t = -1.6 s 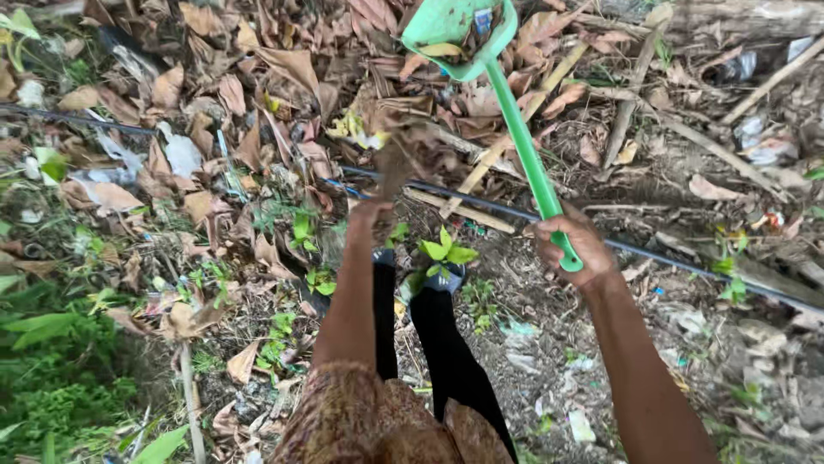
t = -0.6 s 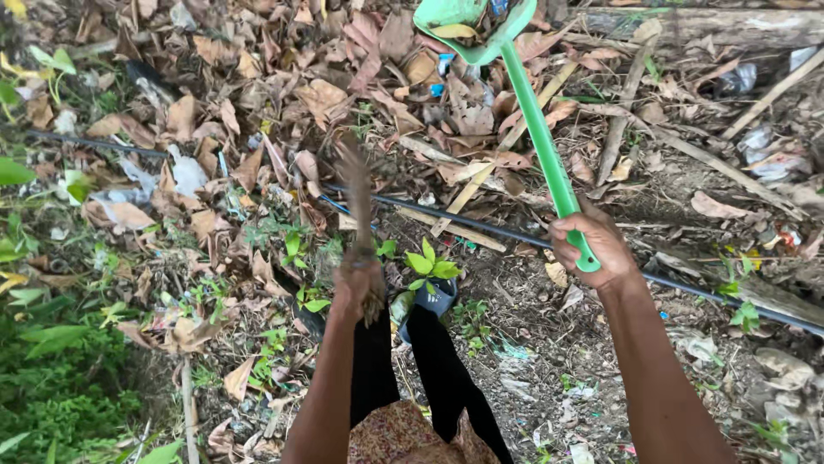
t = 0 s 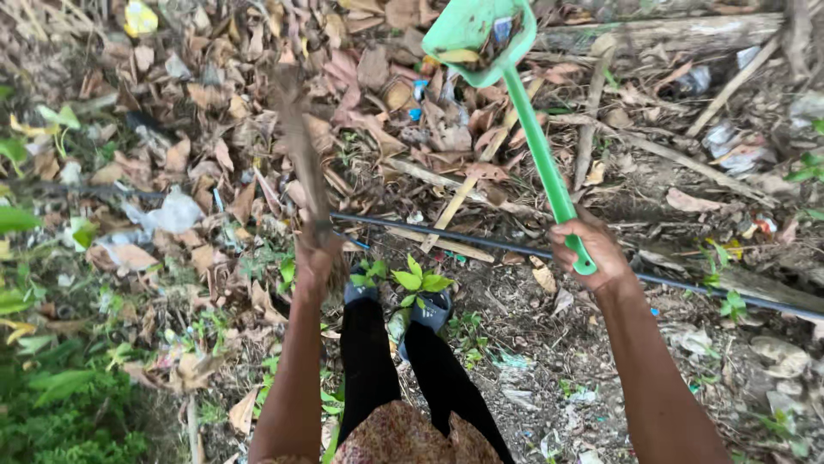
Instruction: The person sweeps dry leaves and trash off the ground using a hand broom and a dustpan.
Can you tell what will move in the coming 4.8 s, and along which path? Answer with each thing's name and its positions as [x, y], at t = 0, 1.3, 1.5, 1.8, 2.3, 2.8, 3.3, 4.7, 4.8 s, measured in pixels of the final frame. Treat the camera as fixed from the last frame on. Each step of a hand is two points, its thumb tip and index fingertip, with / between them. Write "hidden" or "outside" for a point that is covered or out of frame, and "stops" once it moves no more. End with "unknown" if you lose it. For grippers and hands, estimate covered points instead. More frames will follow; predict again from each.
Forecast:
green long-handled dustpan: [507, 71] [518, 58] [525, 44] [522, 30] [510, 41] [478, 26] [489, 63] [589, 62] [600, 59]
brown stick hand broom: [306, 165] [398, 128] [233, 129] [372, 165] [247, 152] [432, 223] [387, 222] [477, 198] [530, 203]
blue snack wrapper: [420, 90] [374, 78] [325, 43] stops
left hand: [336, 233]/[332, 218] [382, 157]/[385, 159] [282, 166]/[280, 168] [359, 235]/[356, 227] [290, 194]/[280, 191] [392, 287]/[389, 282] [363, 290]/[358, 280] [442, 270]/[443, 248] [471, 262]/[472, 242]
right hand: [556, 225]/[552, 199] [555, 211]/[551, 192] [553, 206]/[552, 189] [547, 200]/[544, 181] [546, 202]/[545, 187] [533, 205]/[523, 183] [538, 223]/[530, 201] [604, 260]/[601, 237] [605, 264]/[604, 238]

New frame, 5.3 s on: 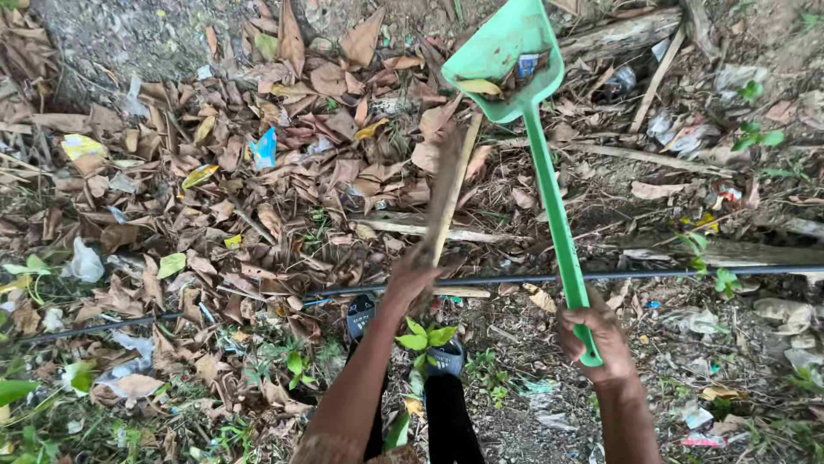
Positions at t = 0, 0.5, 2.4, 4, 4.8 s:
green long-handled dustpan: [528, 106] [514, 106] [417, 57] [384, 58] [352, 46]
brown stick hand broom: [442, 200] [293, 220] [203, 191] [265, 226] [170, 281]
left hand: [436, 269]/[420, 243] [311, 261]/[311, 263] [256, 180]/[252, 188] [281, 279]/[271, 275] [199, 337]/[197, 331]
right hand: [569, 313]/[560, 281] [552, 299]/[549, 277] [462, 223]/[461, 201] [416, 196]/[419, 184] [440, 228]/[435, 210]

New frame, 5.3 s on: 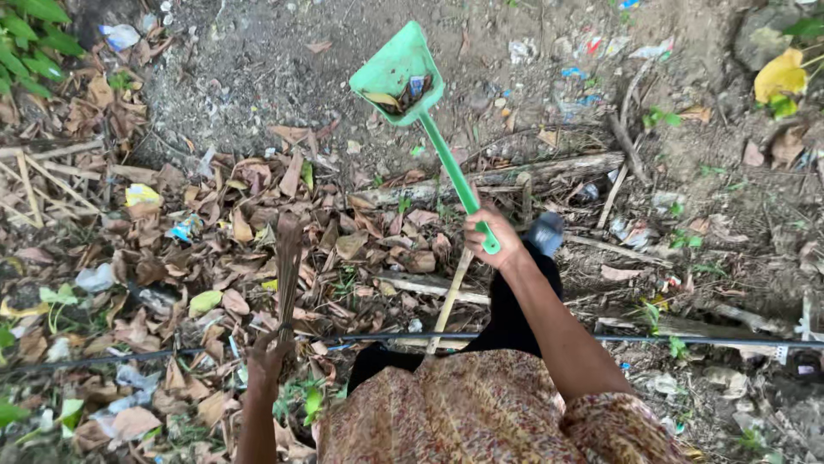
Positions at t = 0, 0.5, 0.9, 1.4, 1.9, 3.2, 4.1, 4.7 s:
green long-handled dustpan: [421, 113] [483, 65] [554, 55] [547, 65] [532, 63] [516, 87] [435, 123] [380, 151]
brown stick hand broom: [287, 277] [475, 181] [517, 152] [521, 167] [517, 157] [402, 215] [424, 249] [380, 248]
left hand: [292, 341]/[285, 328] [461, 234]/[458, 220] [499, 187]/[493, 189] [504, 211]/[498, 209] [512, 190]/[501, 191] [431, 249]/[420, 245] [423, 271]/[422, 275] [375, 269]/[382, 267]
right hand: [472, 215]/[466, 207] [528, 176]/[524, 176] [583, 145]/[574, 138] [585, 153]/[577, 150] [579, 150]/[566, 144] [558, 166]/[547, 160] [497, 193]/[484, 186] [457, 202]/[445, 198]

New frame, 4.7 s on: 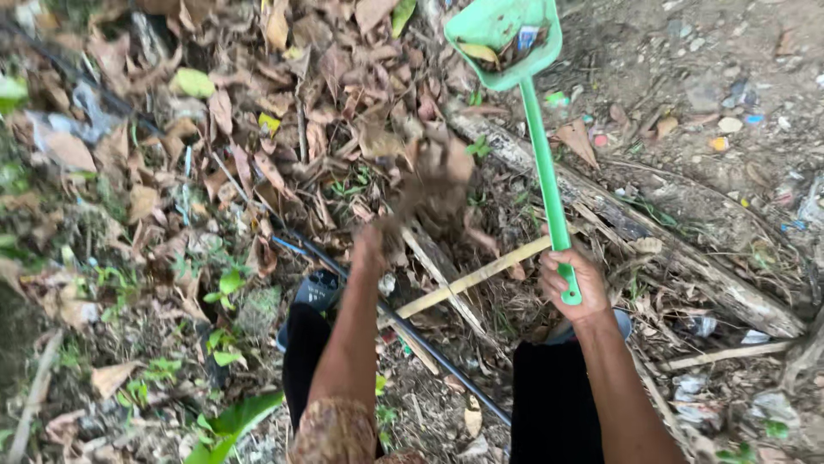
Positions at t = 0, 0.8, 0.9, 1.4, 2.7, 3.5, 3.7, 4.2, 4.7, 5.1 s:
green long-handled dustpan: [524, 80] [458, 25] [451, 38] [437, 37] [476, 27] [499, 4] [536, 10] [646, 42] [698, 59] [571, 50]
brown stick hand broom: [412, 200] [418, 229] [382, 189] [365, 192] [378, 150] [430, 155] [409, 123] [514, 158] [495, 184] [442, 200]
left hand: [385, 221]/[395, 224] [406, 270]/[408, 267] [378, 222]/[379, 223] [348, 252]/[355, 250] [383, 211]/[382, 196] [394, 187]/[404, 183] [408, 196]/[411, 184] [503, 264]/[494, 230] [502, 267]/[487, 242] [444, 273]/[433, 246]
right hand: [556, 255]/[544, 229] [510, 215]/[497, 192] [506, 219]/[494, 195] [479, 214]/[472, 191] [514, 223]/[506, 194] [526, 219]/[517, 190] [548, 237]/[540, 204] [609, 304]/[612, 255] [642, 322]/[638, 276] [580, 287]/[567, 250]

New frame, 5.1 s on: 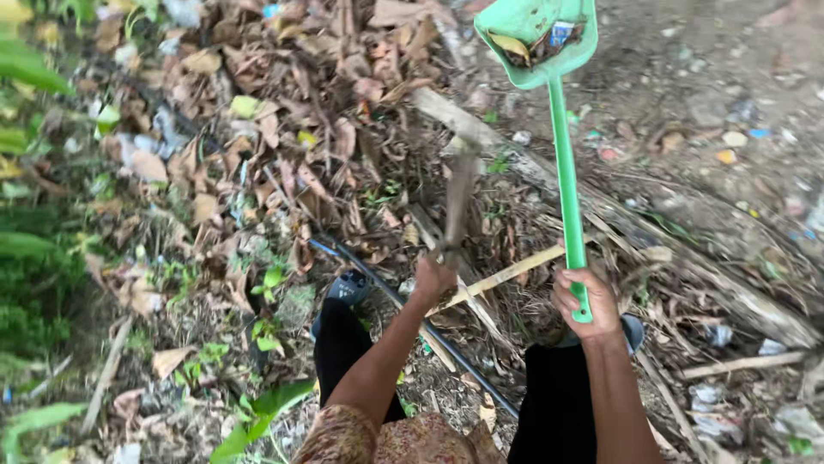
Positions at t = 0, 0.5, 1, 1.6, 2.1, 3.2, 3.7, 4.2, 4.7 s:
green long-handled dustpan: [554, 77] [380, 112] [344, 98] [324, 128] [225, 89] [139, 182] [186, 276] [239, 279] [275, 247]
brown stick hand broom: [457, 206] [335, 246] [328, 295] [222, 235] [229, 284] outside outside [18, 361] [203, 294]
left hand: [458, 270]/[449, 247] [329, 263]/[333, 269] [303, 318]/[308, 319] [254, 323]/[245, 301] [246, 356]/[233, 334] [36, 317]/[3, 292] outside outside/[48, 412] [194, 331]/[197, 333]
right hand: [569, 274]/[560, 244] [446, 255]/[439, 231] [416, 247]/[410, 226] [383, 228]/[376, 205] [373, 218]/[361, 201] [260, 284]/[259, 268] [305, 422]/[301, 392] [328, 417]/[322, 397] [304, 393]/[308, 378]

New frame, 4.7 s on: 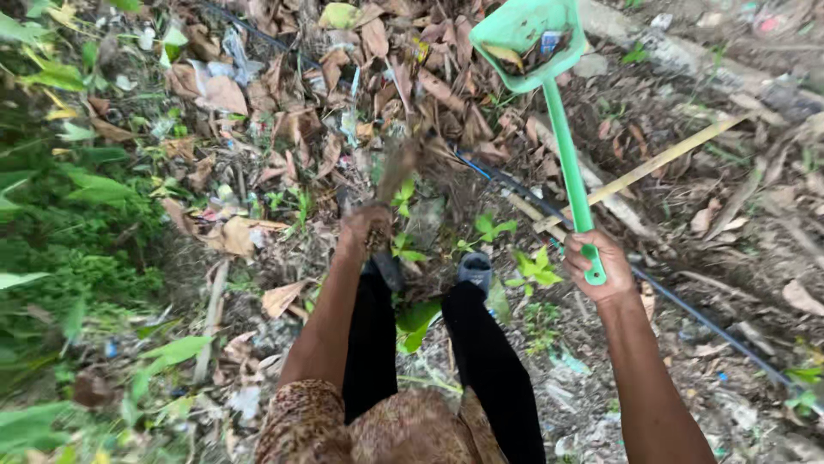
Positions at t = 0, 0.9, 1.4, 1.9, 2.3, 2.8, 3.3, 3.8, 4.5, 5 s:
green long-handled dustpan: [547, 80] [553, 73] [616, 54] [659, 29] [617, 26] outside outside outside outside outside
brown stick hand broom: [394, 174] [192, 36] [440, 122] [487, 150] [385, 42] [485, 103] outside [400, 45] outside outside
thin blue stick: [474, 168] [500, 107] [484, 94] [427, 12] [427, 12] [427, 12] [427, 12] hidden hidden hidden
left hand: [386, 215]/[388, 218] [247, 137]/[241, 125] [424, 162]/[422, 163] [451, 176]/[461, 179] [378, 71]/[377, 72] [452, 120]/[451, 125] outside [385, 89]/[383, 100] [392, 47]/[394, 59] [394, 48]/[386, 49]
right hand: [582, 236]/[574, 226] [550, 254]/[542, 232] [600, 231]/[595, 211] [637, 204]/[628, 187] [601, 188]/[596, 178] [553, 105]/[548, 99] [528, 60]/[519, 55] [538, 26]/[531, 23] [569, 35]/[563, 29] [565, 58]/[557, 55]

